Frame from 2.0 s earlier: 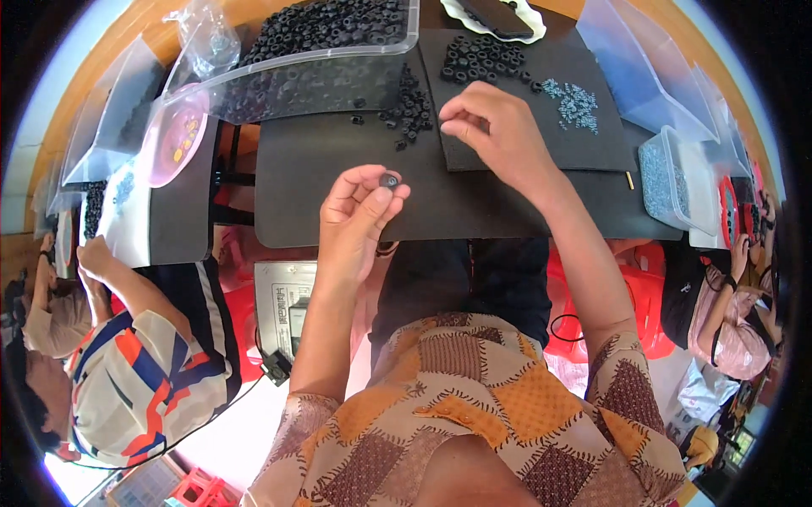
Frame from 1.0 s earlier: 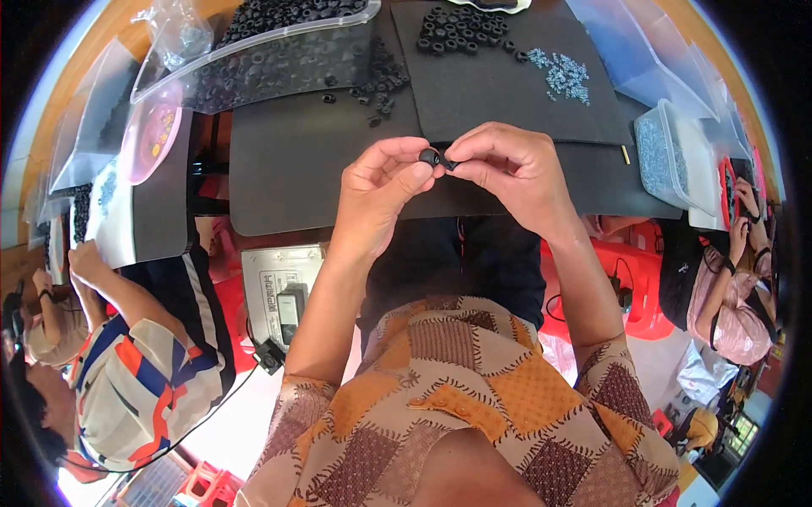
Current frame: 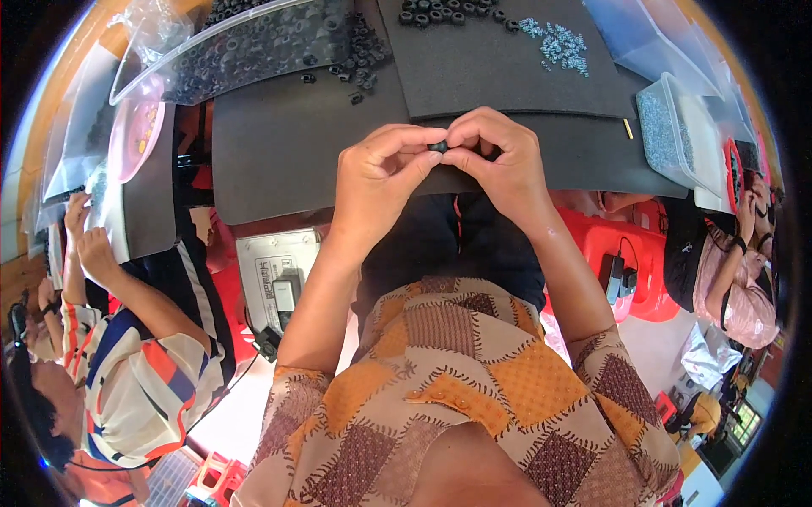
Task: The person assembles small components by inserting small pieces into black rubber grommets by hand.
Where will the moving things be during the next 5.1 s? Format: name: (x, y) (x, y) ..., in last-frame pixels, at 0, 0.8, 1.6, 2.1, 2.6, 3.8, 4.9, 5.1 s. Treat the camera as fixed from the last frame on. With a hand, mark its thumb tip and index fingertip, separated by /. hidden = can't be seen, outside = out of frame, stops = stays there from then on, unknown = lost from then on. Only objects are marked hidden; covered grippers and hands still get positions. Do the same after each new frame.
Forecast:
black rubber grommet: (438, 147) (451, 151) hidden hidden hidden (454, 142) hidden hidden
left hand: (434, 158)/(437, 133) (448, 158)/(448, 130) (456, 161)/(433, 94) (449, 164)/(421, 78) (447, 161)/(433, 80) (427, 133)/(428, 102) (406, 133)/(413, 103) (426, 145)/(431, 114)
right hand: (447, 157)/(453, 144) (469, 151)/(465, 129) (436, 76)/(426, 63) (424, 96)/(417, 88) (423, 103)/(422, 93) (455, 151)/(457, 127) (550, 67)/(553, 64) (534, 61)/(536, 59)

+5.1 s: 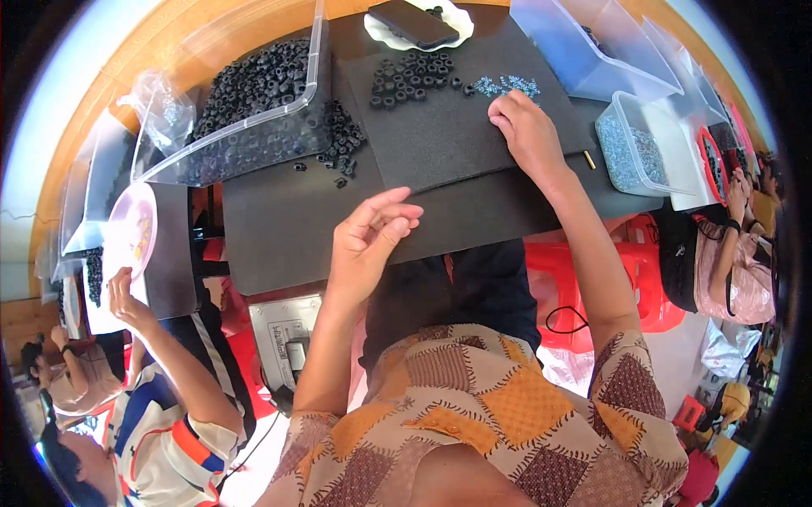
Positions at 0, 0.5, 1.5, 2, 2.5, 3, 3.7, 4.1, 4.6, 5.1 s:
black rubber grommet: hidden hidden (441, 160) (433, 199) (423, 200) (416, 201) (423, 211) (364, 233) (331, 228) (407, 217)
small silver metal insert: hidden hidden hidden hidden (436, 201) (447, 197) (394, 220) (365, 233) (330, 226) (409, 216)
left hand: (403, 220)/(405, 191) (365, 170)/(360, 168) (441, 170)/(440, 155) (436, 208)/(432, 182) (423, 212)/(416, 182) (420, 217)/(410, 188) (420, 224)/(416, 201) (356, 247)/(353, 224) (322, 242)/(320, 218) (408, 231)/(397, 206)
right hand: (494, 118)/(496, 116) (496, 115)/(496, 110) (492, 124)/(488, 119) (481, 163)/(477, 154) (445, 203)/(443, 193) (452, 201)/(450, 189) (437, 213)/(438, 198) (371, 212)/(373, 206) (360, 188)/(353, 179) (439, 209)/(437, 194)

